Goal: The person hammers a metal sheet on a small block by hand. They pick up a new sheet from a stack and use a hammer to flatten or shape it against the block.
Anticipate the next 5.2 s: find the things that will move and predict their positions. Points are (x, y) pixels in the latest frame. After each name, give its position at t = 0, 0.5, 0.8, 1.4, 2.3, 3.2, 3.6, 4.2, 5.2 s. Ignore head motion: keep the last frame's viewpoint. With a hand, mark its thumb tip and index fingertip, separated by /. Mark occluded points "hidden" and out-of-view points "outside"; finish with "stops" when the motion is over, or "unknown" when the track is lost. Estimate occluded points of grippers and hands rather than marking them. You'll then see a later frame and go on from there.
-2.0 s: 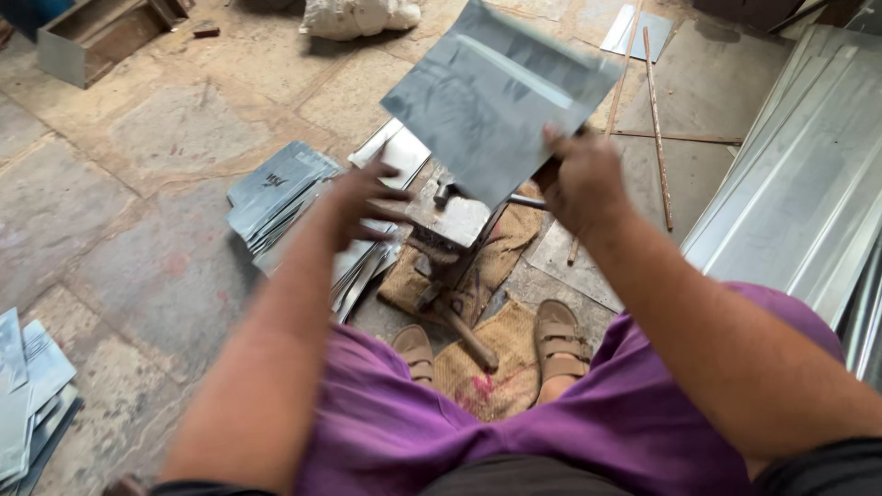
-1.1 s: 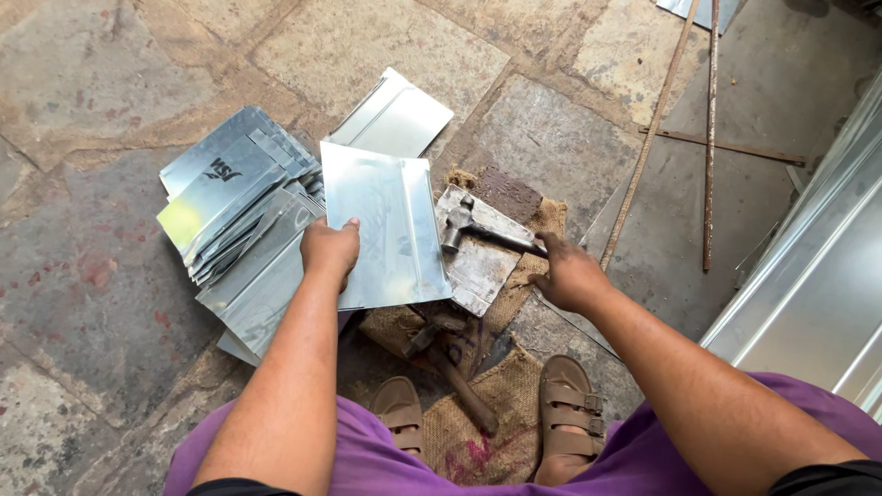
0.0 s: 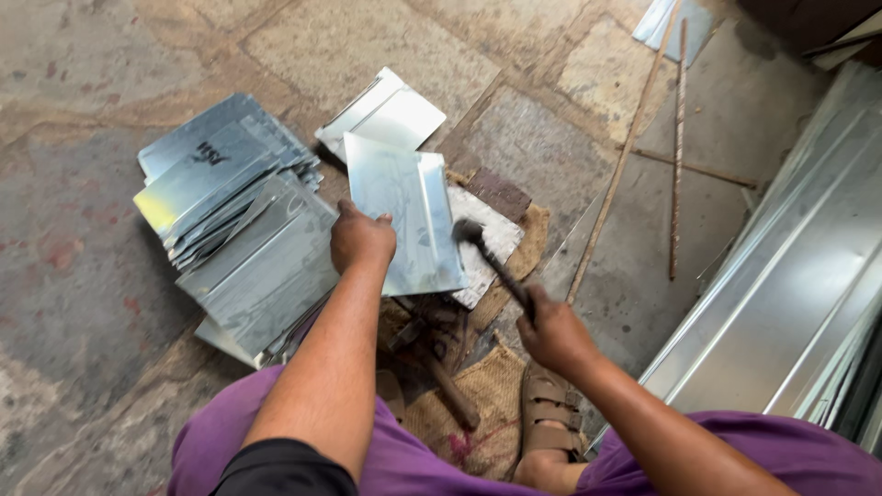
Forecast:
rectangular galvanized metal sheet: (404, 216) (405, 209) (403, 211) (409, 212) (417, 215) (424, 226) (426, 228) (419, 239) (424, 244)
ball-peen hammer with dark metal handle: (496, 266) (504, 272) (641, 197) (664, 171) (538, 255) (585, 182) (512, 257) (535, 239) (623, 164)
left hand: (388, 218)/(353, 211) (387, 210)/(351, 206) (385, 212)/(354, 212) (389, 210)/(353, 206) (397, 215)/(365, 210) (404, 221)/(368, 215) (405, 223)/(369, 201) (390, 235)/(362, 215) (401, 248)/(366, 193)
right hand: (525, 315)/(524, 297) (530, 316)/(534, 295) (587, 261)/(594, 256) (597, 250)/(600, 247) (540, 298)/(538, 285) (576, 245)/(573, 240) (538, 304)/(534, 288) (537, 266)/(542, 253) (573, 232)/(570, 227)

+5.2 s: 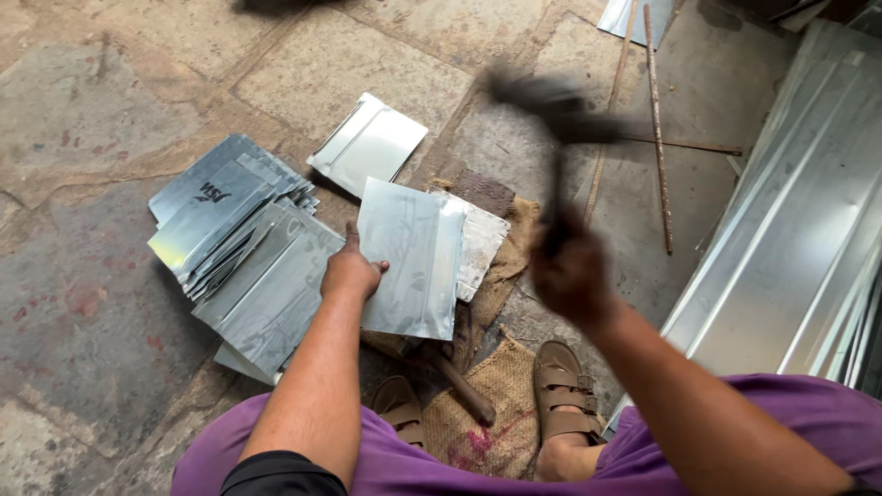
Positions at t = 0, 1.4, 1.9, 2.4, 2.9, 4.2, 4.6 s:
ball-peen hammer with dark metal handle: (558, 158) (699, 110) (496, 209) (486, 232) (527, 189) (486, 239) (611, 99)
left hand: (386, 266)/(347, 217) (394, 289)/(347, 230) (396, 286)/(346, 229) (395, 286)/(345, 229) (398, 287)/(347, 229) (399, 281)/(344, 230) (400, 280)/(343, 230)
right hand: (539, 228)/(536, 224) (627, 182)/(616, 158) (503, 236)/(508, 246) (493, 259)/(494, 262) (527, 220)/(522, 207) (498, 266)/(495, 262) (590, 180)/(587, 150)

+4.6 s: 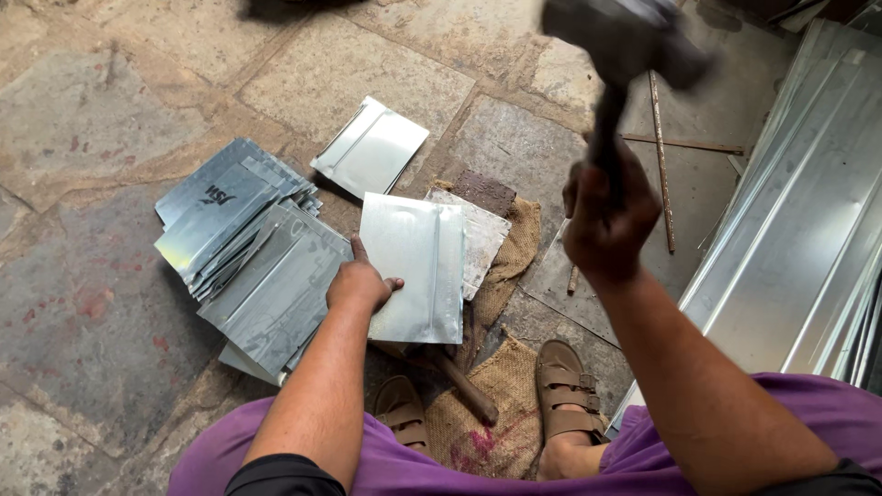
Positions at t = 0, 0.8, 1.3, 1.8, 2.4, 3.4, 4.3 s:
ball-peen hammer with dark metal handle: (612, 103) (520, 205) (612, 136) (577, 108) (553, 108) (483, 247) (592, 113)
right hand: (591, 183)/(588, 153) (525, 237)/(521, 229) (562, 208)/(551, 191) (561, 192)/(555, 167) (550, 191)/(548, 167) (501, 282)/(501, 280) (574, 202)/(567, 194)

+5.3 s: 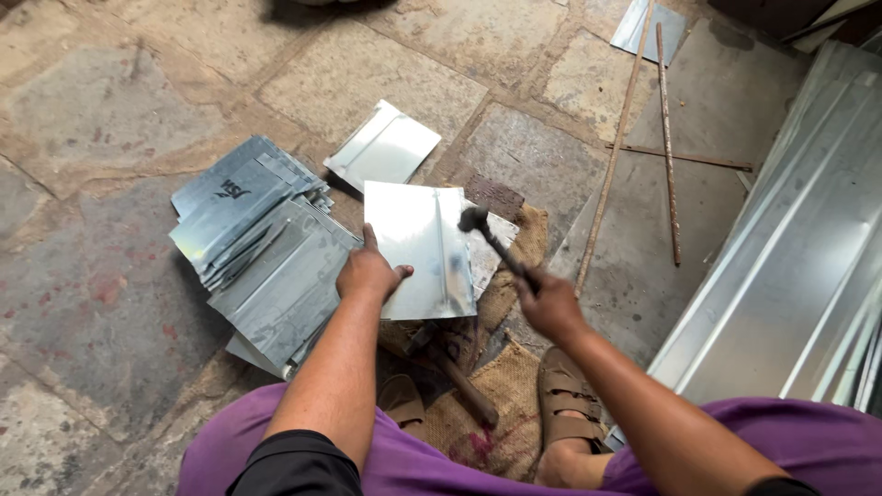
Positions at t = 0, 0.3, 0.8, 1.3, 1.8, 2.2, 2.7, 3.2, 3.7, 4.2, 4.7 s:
ball-peen hammer with dark metal handle: (498, 248) (625, 115) (538, 172) (499, 238) (496, 255) (595, 127) (521, 177) (502, 230) (492, 265) (538, 228) (563, 169)
right hand: (516, 284)/(515, 271) (589, 214)/(594, 180) (553, 222)/(550, 207) (517, 271)/(517, 262) (509, 285)/(507, 270) (594, 212)/(602, 177) (537, 223)/(530, 213) (517, 264)/(517, 254) (509, 284)/(510, 269) (533, 257)/(530, 240) (559, 231)/(569, 207)

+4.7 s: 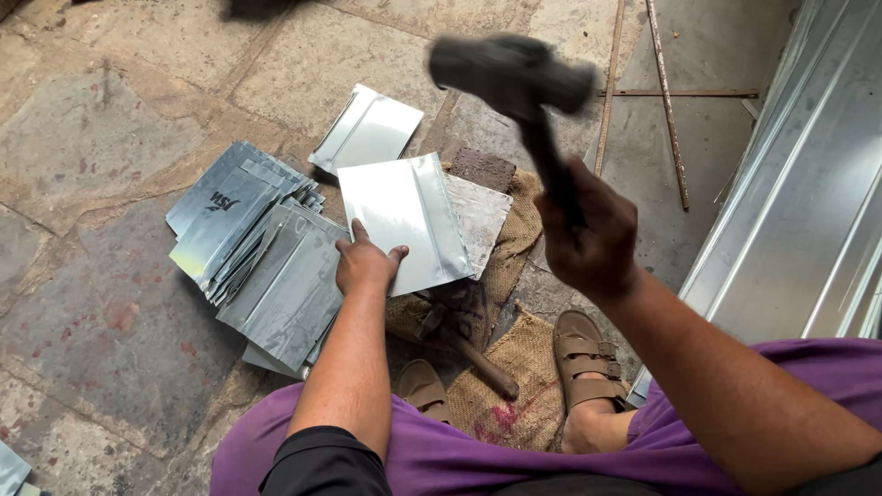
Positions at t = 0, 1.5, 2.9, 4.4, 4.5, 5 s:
rectangular galvanized metal sheet: (404, 225) (404, 223) (405, 228) (415, 224) (416, 217) (434, 225)
ball-peen hammer with dark metal handle: (537, 135) (498, 246) (510, 199) (574, 117) (626, 87) (656, 122)
left hand: (409, 250)/(348, 220) (408, 248)/(350, 218) (408, 250)/(351, 222) (381, 211)/(381, 215) (384, 189)/(383, 190) (382, 243)/(390, 227)
right hand: (544, 200)/(550, 174) (523, 273)/(519, 267) (537, 235)/(531, 217) (587, 183)/(580, 177) (611, 169)/(613, 165) (633, 147)/(632, 149)

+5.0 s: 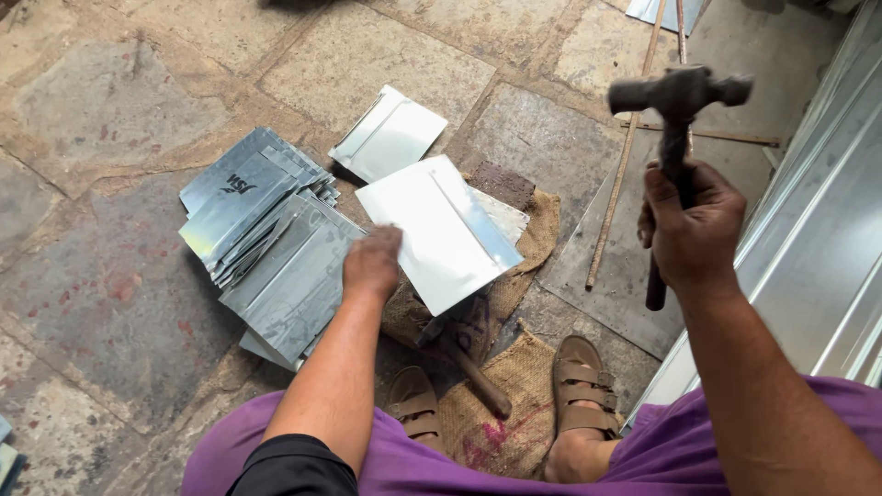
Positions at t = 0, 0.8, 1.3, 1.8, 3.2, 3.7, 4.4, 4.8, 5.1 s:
ball-peen hammer with dark metal handle: (673, 152) (657, 219) (590, 174) (481, 225) (557, 253) (658, 235) (530, 249) (560, 175) (487, 247)
left hand: (386, 244)/(396, 229) (416, 267)/(369, 252) (414, 267)/(368, 245) (410, 264)/(369, 248) (415, 271)/(374, 246) (414, 272)/(373, 251) (413, 273)/(378, 257) (413, 280)/(377, 263) (413, 279)/(383, 271)
right hand: (647, 174)/(646, 176) (607, 242)/(605, 237) (564, 219)/(572, 187) (501, 256)/(503, 222) (528, 268)/(521, 258) (580, 254)/(590, 230) (514, 271)/(510, 255) (545, 241)/(556, 203) (502, 270)/(500, 250)

